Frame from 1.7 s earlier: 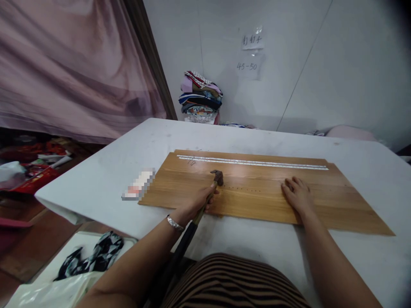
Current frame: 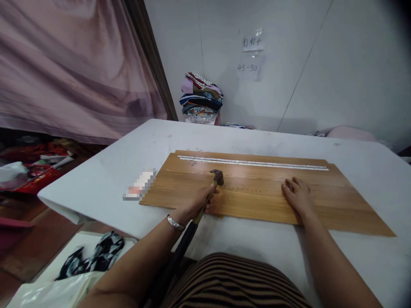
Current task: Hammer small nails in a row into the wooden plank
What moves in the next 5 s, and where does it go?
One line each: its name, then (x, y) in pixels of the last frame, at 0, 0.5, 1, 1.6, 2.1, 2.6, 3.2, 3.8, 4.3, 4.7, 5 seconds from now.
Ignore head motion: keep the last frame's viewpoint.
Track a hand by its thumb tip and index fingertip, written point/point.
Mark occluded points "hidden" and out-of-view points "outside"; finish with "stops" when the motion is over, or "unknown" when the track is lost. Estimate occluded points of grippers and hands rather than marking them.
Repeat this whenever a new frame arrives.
claw hammer with black and yellow handle: (196, 221) (196, 221) (196, 221) (195, 188) (247, 199) (266, 216) (245, 227) stops
left hand: (215, 182)/(218, 193) (216, 181)/(217, 194) (215, 181)/(218, 193) (207, 148)/(209, 157) (245, 156)/(244, 166) (206, 182)/(205, 178) stops
right hand: (284, 184)/(284, 181) (284, 185)/(285, 182) (284, 184)/(284, 182) (283, 181)/(280, 177) (240, 181)/(235, 181) (249, 179)/(243, 179) (223, 196)/(231, 202) (222, 196)/(229, 202) stops

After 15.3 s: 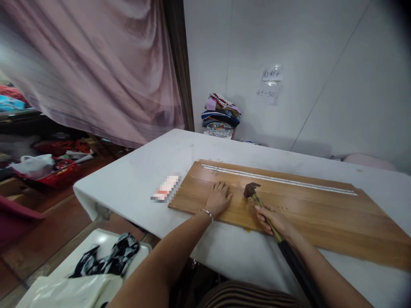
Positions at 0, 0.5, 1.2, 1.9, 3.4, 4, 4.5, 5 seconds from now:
claw hammer with black and yellow handle: (279, 239) (279, 238) (280, 238) (279, 237) (280, 238) (291, 234) (311, 225) (311, 218)
left hand: (231, 194)/(229, 188) (231, 193)/(229, 187) (231, 193)/(229, 187) (231, 193)/(229, 187) (231, 194)/(229, 188) (226, 192)/(229, 190) (213, 165)/(215, 166) (221, 163)/(222, 161)
right hand: (254, 206)/(259, 214) (255, 205)/(261, 213) (255, 205)/(259, 210) (255, 205)/(260, 212) (254, 205)/(260, 213) (265, 201)/(268, 210) (298, 199)/(291, 197) (300, 202)/(295, 202)

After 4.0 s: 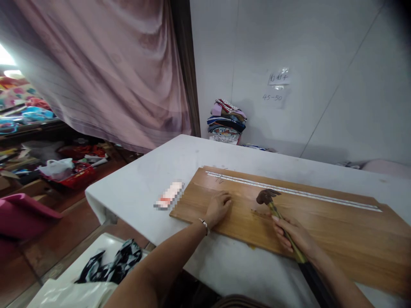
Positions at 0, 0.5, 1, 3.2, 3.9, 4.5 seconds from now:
claw hammer with black and yellow handle: (301, 258) (325, 246) (325, 238) (325, 243) stops
left hand: (230, 202)/(233, 200) (216, 173)/(219, 174) (226, 170)/(226, 168) (218, 184)/(220, 183) (218, 183)/(219, 183) (222, 184)/(225, 184)
right hand: (271, 216)/(275, 226) (309, 215)/(301, 211) (312, 218)/(306, 217) (308, 211)/(301, 212) (308, 215)/(302, 210) (307, 215)/(301, 211)

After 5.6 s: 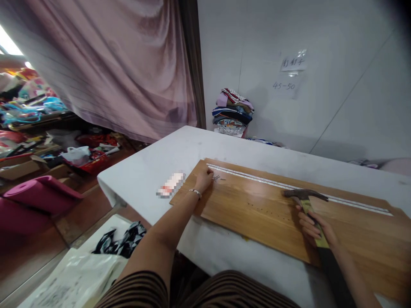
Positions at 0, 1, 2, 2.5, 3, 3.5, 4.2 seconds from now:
small metal nail: hidden hidden (228, 185) (246, 202) (243, 201) (240, 198) (217, 179)
left hand: (213, 175)/(214, 175) (221, 179)/(223, 182) (225, 185)/(226, 187) (243, 203)/(245, 205) (240, 203)/(244, 203) (240, 199)/(238, 197) (215, 183)/(217, 180)

